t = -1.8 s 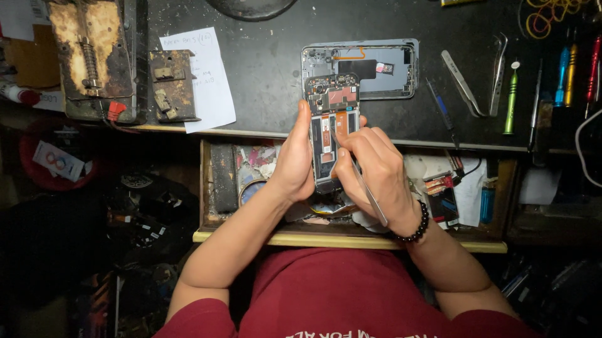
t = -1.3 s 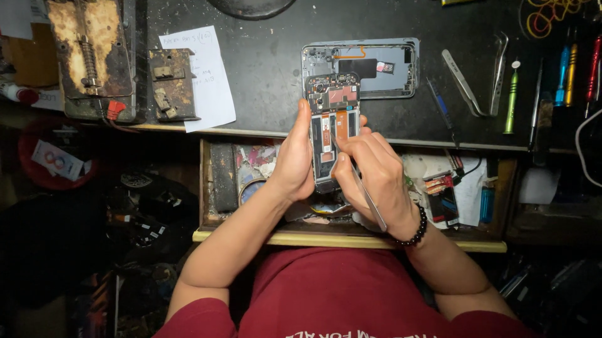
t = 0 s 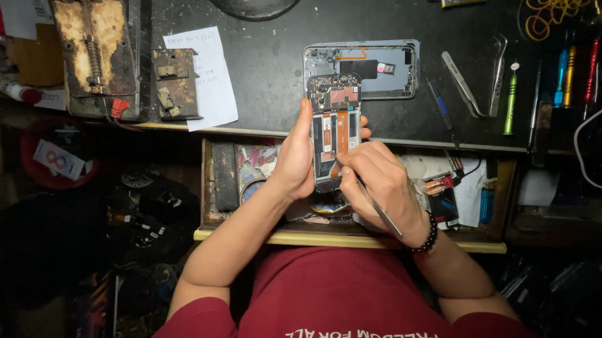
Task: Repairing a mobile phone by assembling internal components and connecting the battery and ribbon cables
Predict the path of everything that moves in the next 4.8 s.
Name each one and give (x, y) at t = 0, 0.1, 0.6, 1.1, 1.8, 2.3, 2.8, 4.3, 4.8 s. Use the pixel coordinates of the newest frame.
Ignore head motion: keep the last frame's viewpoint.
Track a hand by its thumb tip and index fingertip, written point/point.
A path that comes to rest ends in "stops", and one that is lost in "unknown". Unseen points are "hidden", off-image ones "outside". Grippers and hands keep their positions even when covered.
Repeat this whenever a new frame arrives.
flat metal pry tool: (376, 207) (377, 207) (360, 169) (355, 170) (352, 183) (350, 191) (352, 204) (415, 190) (416, 175)
left hand: (305, 111)/(353, 121) (306, 111)/(353, 122) (303, 94)/(348, 107) (305, 96)/(349, 107) (306, 102)/(357, 112) (303, 107)/(354, 114) (303, 105)/(353, 114) (302, 92)/(358, 108) (305, 98)/(360, 112)
right hand: (345, 165)/(340, 166) (346, 165)/(339, 165) (342, 137)/(333, 134) (336, 132)/(330, 134) (334, 145)/(329, 142) (333, 154)/(327, 151) (334, 165)/(328, 161) (372, 169)/(373, 162) (414, 165)/(367, 157)

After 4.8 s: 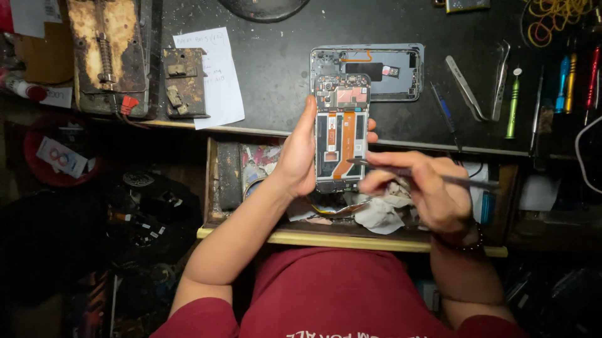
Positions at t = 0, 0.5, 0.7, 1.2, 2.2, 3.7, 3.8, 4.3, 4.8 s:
opened phone chassis: (341, 132) (344, 137) (347, 139) (350, 145) (347, 141) (347, 137) (348, 135) (334, 129) (337, 132)
flat metal pry tool: (420, 175) (438, 149) (417, 126) (411, 106) (395, 170) hidden hidden hidden hidden
short orange flex cable: (332, 134) (334, 137) (336, 140) (340, 147) (336, 154) (338, 131) (339, 126) (324, 131) (327, 134)
left hand: (312, 98)/(366, 114) (317, 101)/(369, 107) (324, 97)/(369, 116) (332, 108)/(373, 117) (351, 119)/(356, 133) (346, 141)/(354, 123) (349, 138)/(353, 120) (292, 100)/(351, 107) (300, 104)/(357, 118)
right hand: (419, 164)/(373, 156) (390, 142)/(375, 134) (381, 126)/(373, 123) (383, 114)/(370, 114) (367, 167)/(355, 155) (347, 155)/(352, 129) (341, 153)/(344, 133) (340, 177)/(333, 176) (338, 190)/(335, 193)

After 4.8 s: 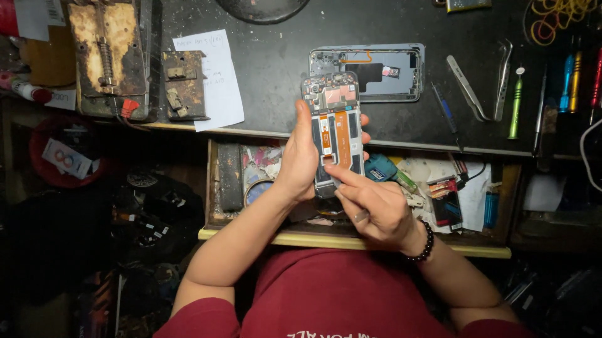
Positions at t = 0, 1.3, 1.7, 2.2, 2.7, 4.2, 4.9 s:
opened phone chassis: (335, 134) (349, 152) (359, 165) (359, 164) (347, 146) (343, 142) (343, 137)
flat metal pry tool: hidden (455, 147) (425, 142) (432, 147) (486, 113) (461, 107) (470, 121)
short orange flex cable: (325, 136) (338, 153) (344, 170) (345, 154) (335, 147) (334, 143) (333, 140)
left hand: (297, 106)/(355, 120) (352, 118)/(381, 145) (362, 153)/(381, 167) (362, 155)/(386, 157) (334, 140)/(373, 132) (328, 133)/(368, 122) (326, 121)/(367, 130)
right hand: (336, 192)/(333, 196) (410, 143)/(414, 138) (396, 136)/(395, 138) (410, 142)/(395, 143) (492, 116)/(489, 106) (467, 112)/(468, 108) (384, 165)/(375, 170)

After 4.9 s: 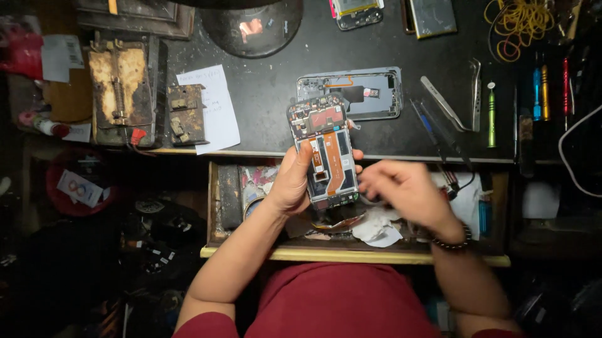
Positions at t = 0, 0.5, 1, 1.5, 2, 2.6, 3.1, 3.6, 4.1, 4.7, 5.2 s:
opened phone chassis: (325, 151) (379, 137) (374, 140) (378, 143) (375, 135) (363, 142) (373, 142) (370, 142) (366, 149) (360, 146) (359, 147)
short orange flex cable: (316, 154) (367, 144) (365, 142) (367, 142) (363, 135) (353, 149) hidden hidden hidden (360, 162) (366, 180)
left hand: (307, 138)/(346, 144) (268, 118)/(277, 109) outside outside (316, 59)/(325, 44) (318, 121)/(395, 129) (343, 144)/(375, 182) (344, 144)/(375, 151) (342, 141)/(355, 130) (324, 117)/(386, 133) (323, 118)/(389, 137)
right hand: (368, 176)/(360, 181) (394, 179)/(395, 180) (394, 179)/(392, 186) (397, 180)/(391, 185) (390, 174)/(387, 179) (419, 143)/(422, 134) (373, 146)/(376, 141) (375, 150)/(378, 147) (373, 145)/(370, 142) (367, 171)/(364, 173) (379, 190)/(373, 192)

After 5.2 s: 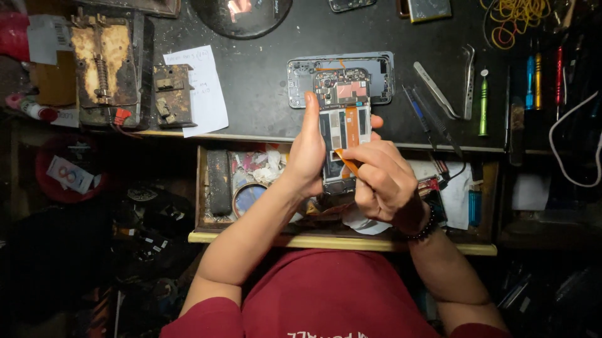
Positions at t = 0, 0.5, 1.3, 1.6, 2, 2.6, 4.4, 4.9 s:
opened phone chassis: (344, 131) (341, 129) (334, 156) (308, 136) (314, 138) (354, 71) (338, 81) (338, 81)
short orange flex cable: (348, 163) (353, 181) hidden hidden hidden (168, 163) (5, 153) hidden
left hand: (308, 101)/(375, 122) (303, 92)/(368, 111) (318, 125)/(356, 157) (281, 127)/(325, 106) (277, 154)/(313, 107) (172, 166)/(140, 148) outside unknown
right hand: (360, 173)/(356, 176) (360, 189)/(358, 192) (370, 140)/(368, 134) (317, 201)/(349, 134) (334, 192)/(352, 122) (385, 116)/(386, 53) (423, 128)/(426, 95) (421, 153)/(419, 123)

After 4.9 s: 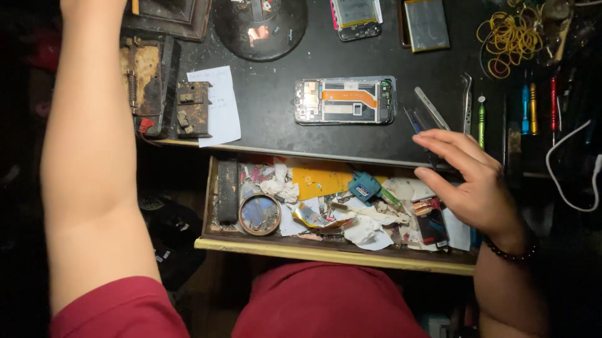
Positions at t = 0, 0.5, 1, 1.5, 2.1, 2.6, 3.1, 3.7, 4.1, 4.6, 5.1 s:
opened phone chassis: (344, 101) (344, 101) (344, 101) (344, 101) (344, 101) (344, 101) (344, 101) (345, 100) (346, 98) (361, 124) (332, 111)
yellow-edged phone battery: (427, 24) (427, 24) (423, 26) (423, 29) (331, 164) (336, 167) (352, 157) (352, 151) (353, 150) (354, 161) hidden
right hand: (419, 168)/(417, 140) (453, 95)/(459, 70) (408, 48)/(442, 13) (413, 65)/(425, 32) (342, 189)/(353, 135) (331, 191)/(343, 145) (353, 178)/(356, 139) (353, 173)/(354, 139) (350, 173)/(360, 136) (379, 156)/(401, 85) (335, 156)/(380, 103)

